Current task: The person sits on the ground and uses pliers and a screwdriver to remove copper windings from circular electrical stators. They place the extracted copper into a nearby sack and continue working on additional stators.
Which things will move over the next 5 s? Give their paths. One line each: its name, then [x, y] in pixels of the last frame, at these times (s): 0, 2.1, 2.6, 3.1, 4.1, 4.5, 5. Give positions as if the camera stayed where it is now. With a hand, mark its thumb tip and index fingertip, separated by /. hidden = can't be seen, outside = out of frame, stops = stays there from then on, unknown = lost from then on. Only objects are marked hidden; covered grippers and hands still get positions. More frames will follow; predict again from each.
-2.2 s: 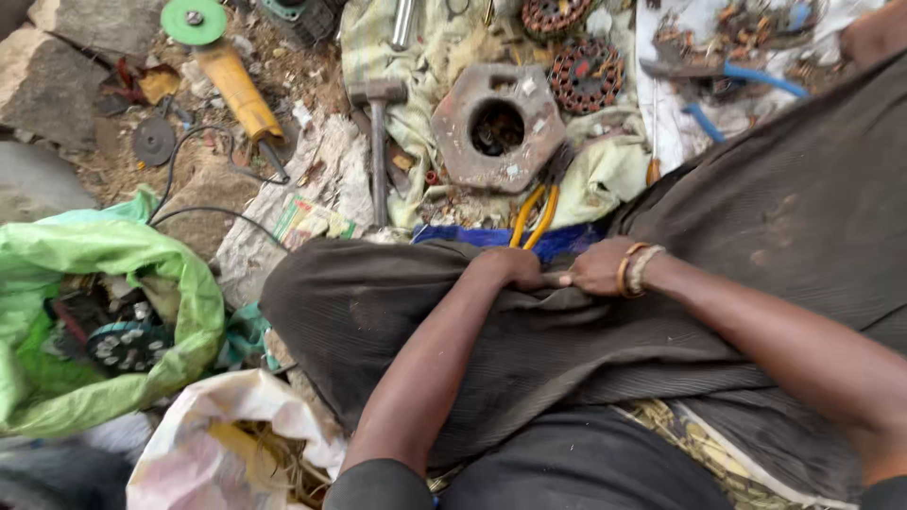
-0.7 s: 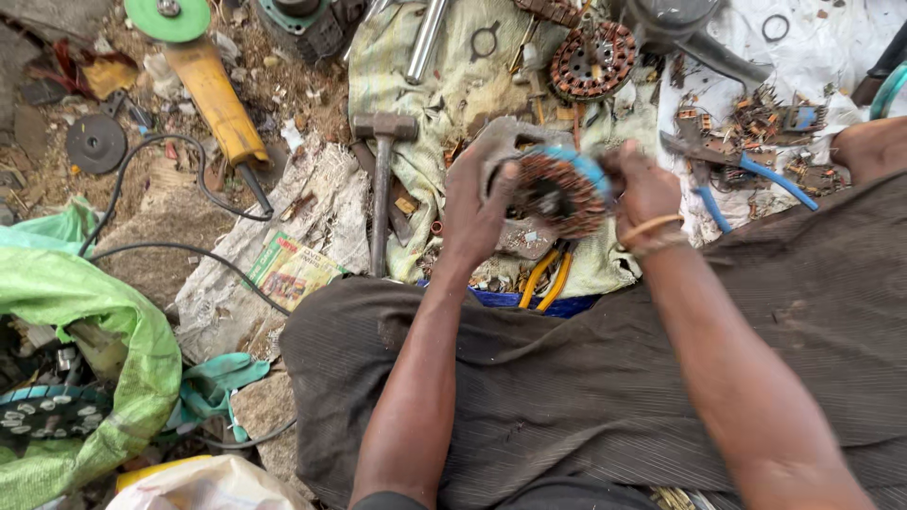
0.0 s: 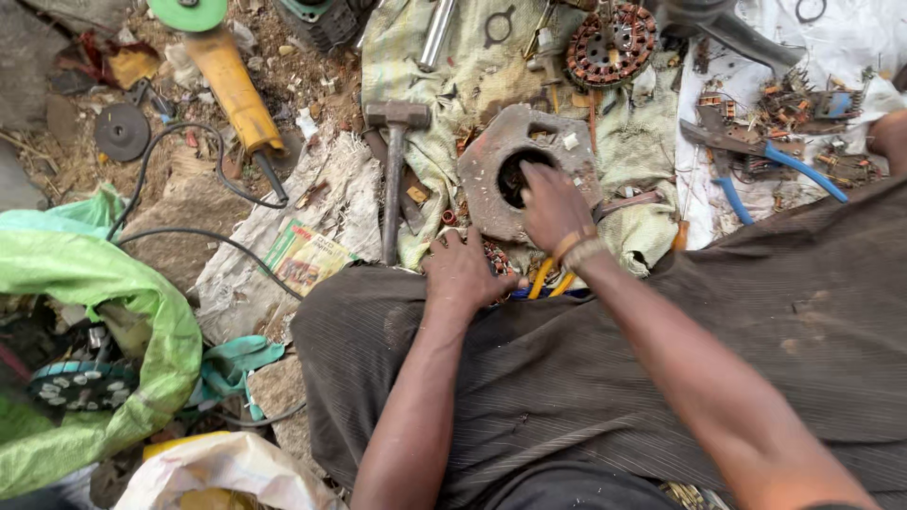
copper-wound stator with blue rim and steel shaft: [490, 265] [500, 197] [500, 197] [500, 197] [537, 162] [536, 161] [544, 134]
long screwdriver with orange handle: [682, 227] hidden hidden hidden [697, 214] [707, 211] [714, 206]
left hand: [524, 281]/[464, 230] outside unknown
right hand: [528, 195]/[524, 170] [659, 217]/[653, 204] [619, 224]/[611, 219] [621, 239]/[631, 226] [669, 210]/[698, 206] [678, 206]/[702, 199] [696, 195]/[721, 183]

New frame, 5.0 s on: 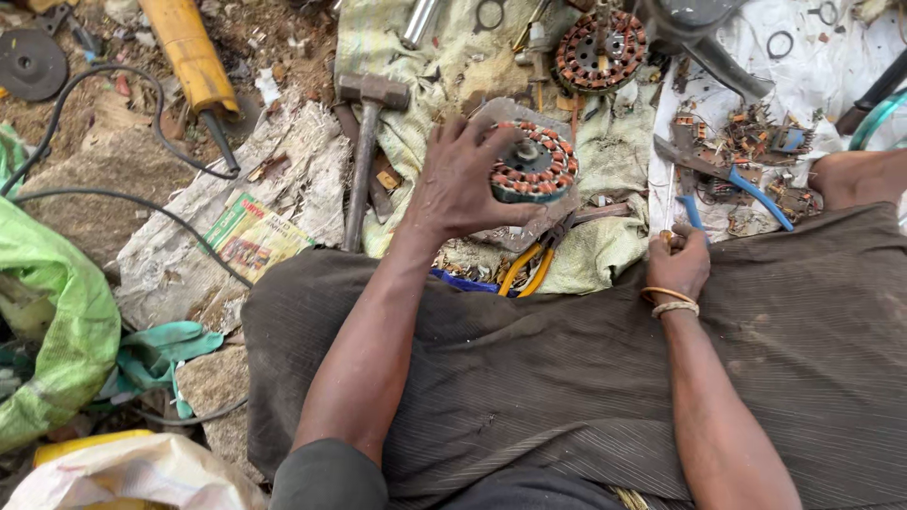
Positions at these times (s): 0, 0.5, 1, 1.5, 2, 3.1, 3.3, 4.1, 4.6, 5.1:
copper-wound stator with blue rim and steel shaft: [531, 163] [492, 168] [516, 211] [525, 202] [525, 175] [520, 205] [520, 194] [522, 193] [523, 193] [521, 179]
long screwdriver with orange handle: [670, 239] [685, 237] [606, 247] [646, 267] [614, 271] [605, 289] [630, 223] [618, 250] [596, 147] [568, 253]
left hand: [533, 223]/[512, 146] [478, 160]/[448, 136] [494, 230]/[494, 182] [522, 216]/[513, 156] [518, 181]/[507, 154] [505, 240]/[504, 181] [525, 214]/[505, 172] [509, 219]/[515, 163] [500, 203]/[521, 189] [521, 199]/[519, 176]
right hand: [656, 228]/[679, 219] [662, 228]/[663, 230] [612, 272]/[625, 249] [654, 296]/[665, 273] [612, 294]/[627, 273] [613, 324]/[614, 298] [646, 244]/[635, 217] [635, 275]/[629, 251] [604, 159]/[596, 154] [565, 275]/[570, 252]

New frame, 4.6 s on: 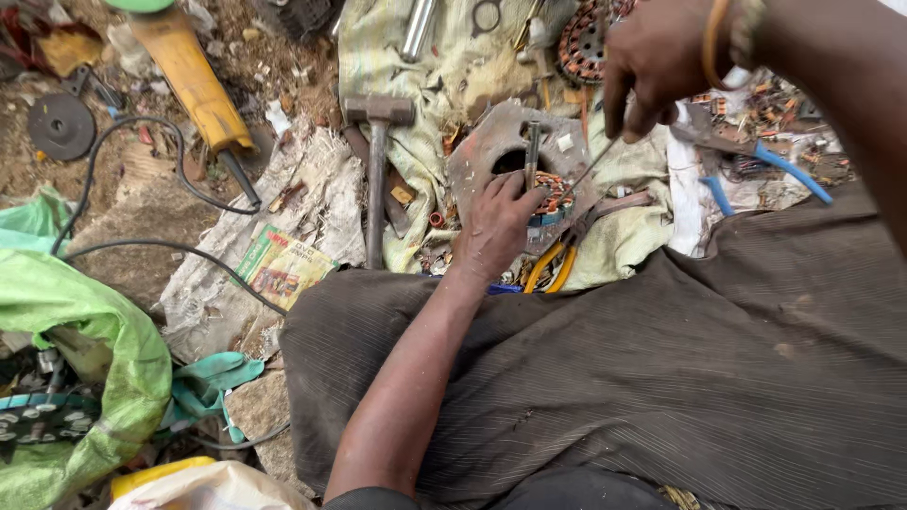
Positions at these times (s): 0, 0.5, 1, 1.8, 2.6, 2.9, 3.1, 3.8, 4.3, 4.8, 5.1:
copper-wound stator with blue rim and steel shaft: [541, 200] [540, 185] [535, 209] [543, 190] [536, 207] [539, 195] [540, 204] [540, 173] [540, 196] [539, 208] [542, 207]
long screwdriver with orange handle: [612, 143] [593, 250] [641, 272] [644, 248] [645, 183] [671, 257] [658, 258] [664, 187] [588, 276] [629, 179] [654, 223]
left hand: [518, 206]/[539, 189] [540, 198]/[535, 176] [513, 201]/[537, 191] [534, 184]/[534, 176] [520, 206]/[531, 180] [518, 192]/[533, 184] [510, 200]/[532, 187] [546, 193]/[530, 149] [533, 198]/[538, 174] [518, 206]/[535, 196] [517, 202]/[536, 193]
right hand: [621, 155]/[613, 149] [592, 275]/[595, 249] [651, 305]/[650, 274] [656, 279]/[655, 248] [646, 194]/[642, 173] [688, 280]/[690, 255] [655, 272]/[663, 256] [685, 186]/[674, 166] [577, 306]/[587, 269] [634, 207]/[614, 194] [656, 244]/[649, 224]

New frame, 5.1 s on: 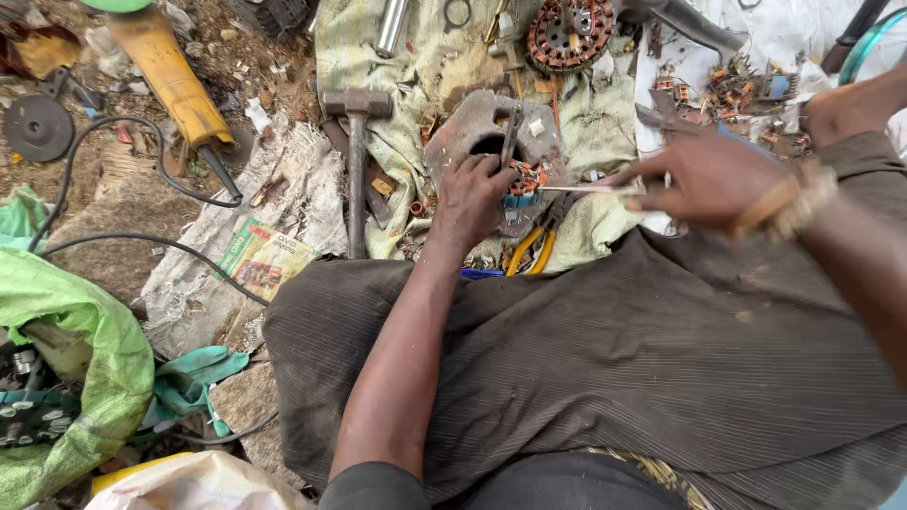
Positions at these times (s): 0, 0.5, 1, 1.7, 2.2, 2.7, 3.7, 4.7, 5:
copper-wound stator with blue rim and steel shaft: [519, 186] [521, 177] [520, 180] [519, 161] [518, 186] [515, 172] [514, 164] [512, 182] [513, 179]
long screwdriver with orange handle: [624, 190] [618, 234] [626, 214] [562, 228] [610, 203] [622, 207] [608, 218] [622, 224] [633, 219]
left hand: [495, 182]/[513, 172] [503, 171]/[509, 167] [500, 181]/[515, 169] [511, 172]/[510, 164] [492, 191]/[513, 180] [498, 169]/[509, 154] [538, 183]/[504, 153] [490, 184]/[508, 171] [489, 183]/[509, 167]
right hand: [625, 208]/[620, 193] [624, 261]/[617, 236] [641, 233]/[637, 211] [552, 265]/[569, 235] [619, 218]/[613, 196] [638, 227]/[642, 215] [622, 238]/[612, 226] [630, 231]/[629, 235] [638, 225]/[638, 221]

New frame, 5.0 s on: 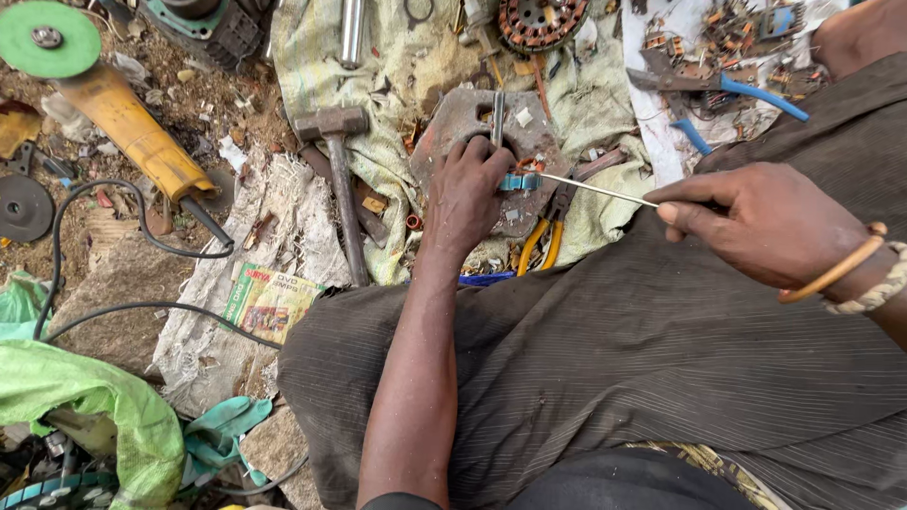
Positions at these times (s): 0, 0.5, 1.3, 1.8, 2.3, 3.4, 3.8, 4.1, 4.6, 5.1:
long screwdriver with orange handle: [649, 204] [645, 121] [639, 245] [629, 218] [630, 172] [637, 207] [641, 203] [633, 185] [588, 136] [662, 225]
left hand: [487, 184]/[506, 165] [530, 197]/[509, 164] [486, 194]/[509, 168] [500, 175]/[501, 178] [513, 181]/[507, 164] [498, 173]/[506, 172] [505, 170]/[510, 167] [505, 176]/[513, 168] [505, 191]/[512, 174] [513, 190]/[513, 169]
right hand: [656, 211]/[654, 204] [657, 115]/[649, 115] [654, 271]/[647, 243] [646, 236]/[640, 225] [672, 183]/[663, 178] [649, 220]/[645, 198] [660, 220]/[649, 201] [652, 194]/[649, 183] [584, 146]/[602, 90] [681, 250]/[681, 227]

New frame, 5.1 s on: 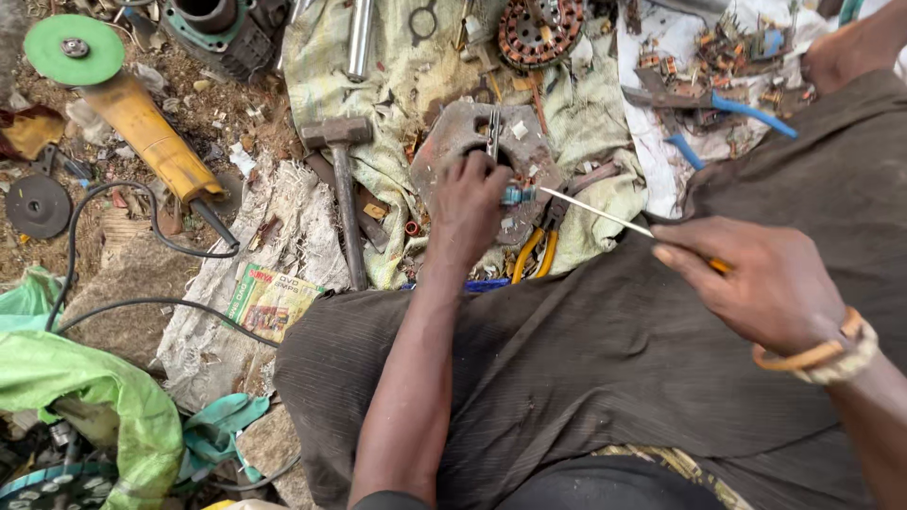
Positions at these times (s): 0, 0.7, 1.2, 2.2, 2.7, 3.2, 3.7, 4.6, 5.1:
long screwdriver with orange handle: [646, 232] [630, 186] [590, 244] [633, 178] [612, 254] [605, 239] [543, 266] [596, 184] [505, 226]
left hand: [506, 197]/[506, 177] [490, 163]/[490, 185] [497, 143]/[495, 167] [499, 163]/[493, 175] [495, 178]/[484, 187] [495, 167]/[483, 184] [491, 150]/[484, 172] [492, 174]/[485, 182] [482, 148]/[482, 148]
right hand: [664, 257]/[665, 235] [652, 191]/[656, 180] [594, 269]/[597, 244] [652, 195]/[650, 168] [626, 274]/[624, 253] [615, 255]/[620, 243] [539, 295]/[547, 259] [620, 197]/[625, 182] [500, 241]/[506, 211]

